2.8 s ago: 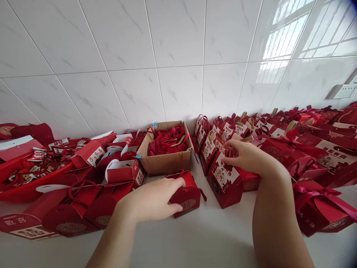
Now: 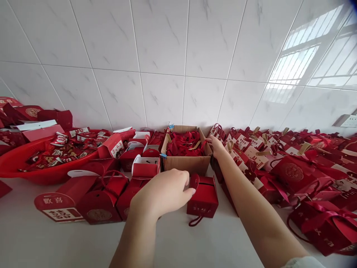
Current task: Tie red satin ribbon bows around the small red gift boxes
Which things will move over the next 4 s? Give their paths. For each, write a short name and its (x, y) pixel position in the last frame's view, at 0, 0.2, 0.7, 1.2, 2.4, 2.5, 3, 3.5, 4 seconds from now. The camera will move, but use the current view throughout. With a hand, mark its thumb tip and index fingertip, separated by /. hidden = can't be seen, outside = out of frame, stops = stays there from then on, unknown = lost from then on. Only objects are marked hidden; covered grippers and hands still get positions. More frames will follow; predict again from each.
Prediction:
small red gift box with cord handle: (202, 197) (202, 197) (206, 195) (230, 194) (230, 194) (230, 194) (230, 194) (217, 194) (217, 194)
red satin ribbon: hidden hidden hidden (256, 195) (244, 203) (241, 205) (233, 208) (227, 212) (226, 212)
left hand: (191, 188)/(182, 194) (192, 189)/(185, 193) (199, 192)/(191, 194) (255, 174)/(257, 193) (236, 170)/(234, 170) (234, 169)/(231, 171) (225, 171)/(219, 174) (214, 182)/(214, 182) (216, 179)/(215, 184)

